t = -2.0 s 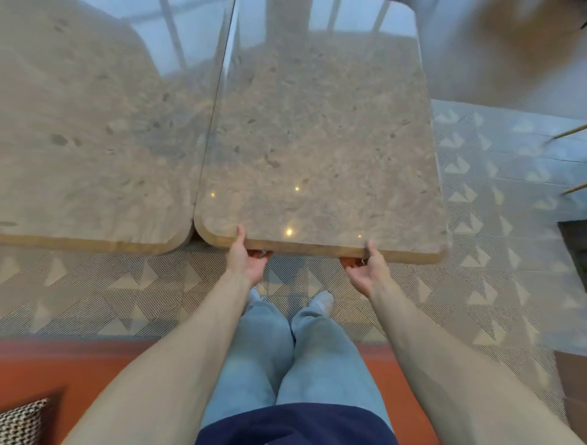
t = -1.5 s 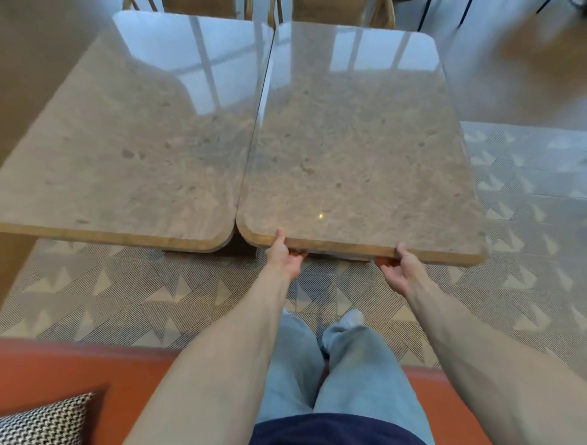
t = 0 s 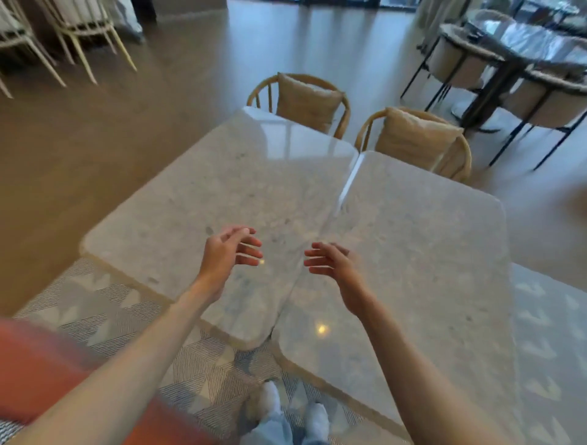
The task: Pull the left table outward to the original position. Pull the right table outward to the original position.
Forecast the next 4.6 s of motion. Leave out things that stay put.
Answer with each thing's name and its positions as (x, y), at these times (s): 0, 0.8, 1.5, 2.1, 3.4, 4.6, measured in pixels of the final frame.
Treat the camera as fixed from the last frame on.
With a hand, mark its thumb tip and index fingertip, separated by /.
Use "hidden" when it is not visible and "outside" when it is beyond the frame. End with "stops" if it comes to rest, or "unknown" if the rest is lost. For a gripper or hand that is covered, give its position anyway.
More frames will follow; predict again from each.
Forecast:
left hand: (241, 232)/(253, 235) outside outside outside unknown
right hand: (317, 246)/(308, 250) outside outside outside unknown

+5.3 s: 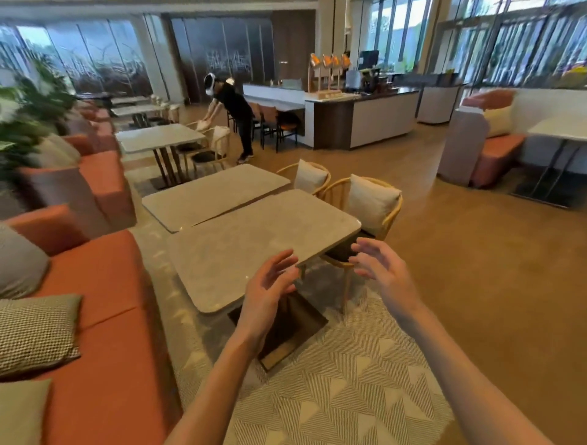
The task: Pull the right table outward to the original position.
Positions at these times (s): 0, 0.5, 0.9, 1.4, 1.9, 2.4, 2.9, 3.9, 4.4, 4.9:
left hand: (298, 264)/(296, 245) (362, 175)/(355, 172) (384, 151)/(387, 148) (417, 123)/(418, 123) (379, 116)/(377, 116) (337, 113)/(332, 116) (297, 107)/(294, 107) (254, 140)/(252, 143) (244, 165)/(247, 169) (240, 167)/(248, 169)
right hand: (361, 249)/(356, 238) (381, 172)/(376, 169) (411, 148)/(409, 144) (454, 124)/(451, 122) (390, 109)/(386, 110) (333, 106)/(329, 106) (292, 99)/(289, 100) (239, 135)/(238, 138) (240, 165)/(239, 169) (237, 169)/(239, 172)

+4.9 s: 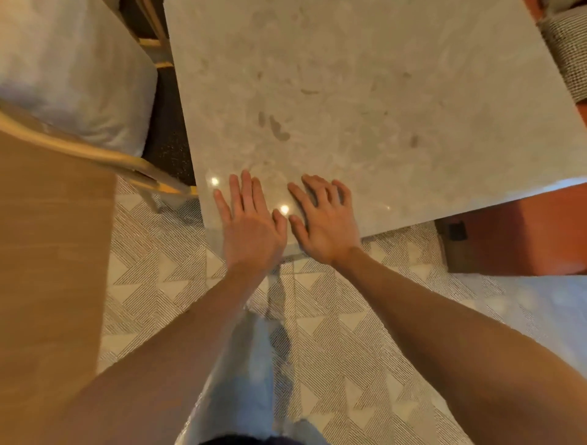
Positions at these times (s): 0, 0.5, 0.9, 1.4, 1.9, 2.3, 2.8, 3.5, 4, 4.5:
marble-top table: (353, 83) (353, 69) (348, 63) (345, 58) (348, 60) (350, 70) (350, 70) (348, 70) (348, 72) (360, 68)
left hand: (276, 211)/(252, 183) (265, 196)/(243, 167) (254, 179)/(235, 149) (246, 165)/(230, 137) (246, 164)/(229, 140) (312, 134)/(302, 123) (574, 133)/(546, 117) (525, 140)/(503, 114) (521, 150)/(484, 136) (520, 151)/(486, 136)
right hand: (292, 214)/(295, 185) (283, 200)/(289, 174) (273, 184)/(279, 159) (266, 174)/(273, 148) (264, 173)/(271, 149) (437, 127)/(441, 104) outside outside/(580, 128) (550, 151)/(545, 130) (546, 154)/(544, 132)

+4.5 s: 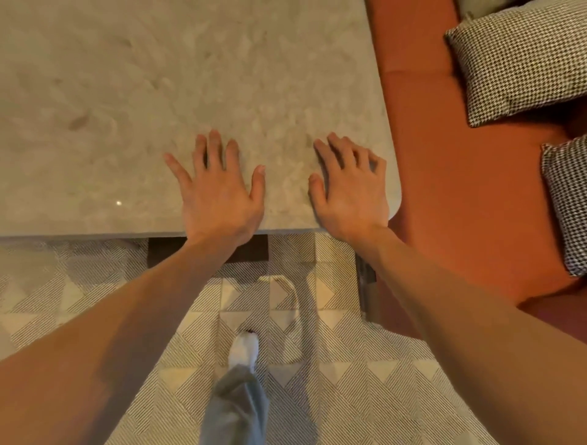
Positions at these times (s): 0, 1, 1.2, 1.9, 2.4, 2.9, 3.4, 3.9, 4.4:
marble-top table: (83, 55) (97, 67) (115, 77) (115, 77) (115, 77) (115, 77) (115, 77) (139, 81) (145, 87)
left hand: (259, 166)/(229, 146) (261, 164)/(232, 147) (248, 80)/(244, 102) outside outside outside (333, 99)/(335, 98) (366, 106)/(371, 133) (373, 109)/(355, 114)
right hand: (314, 173)/(322, 142) (316, 171)/(321, 140) (324, 113)/(328, 97) outside outside outside outside outside/(354, 22) outside/(338, 12)

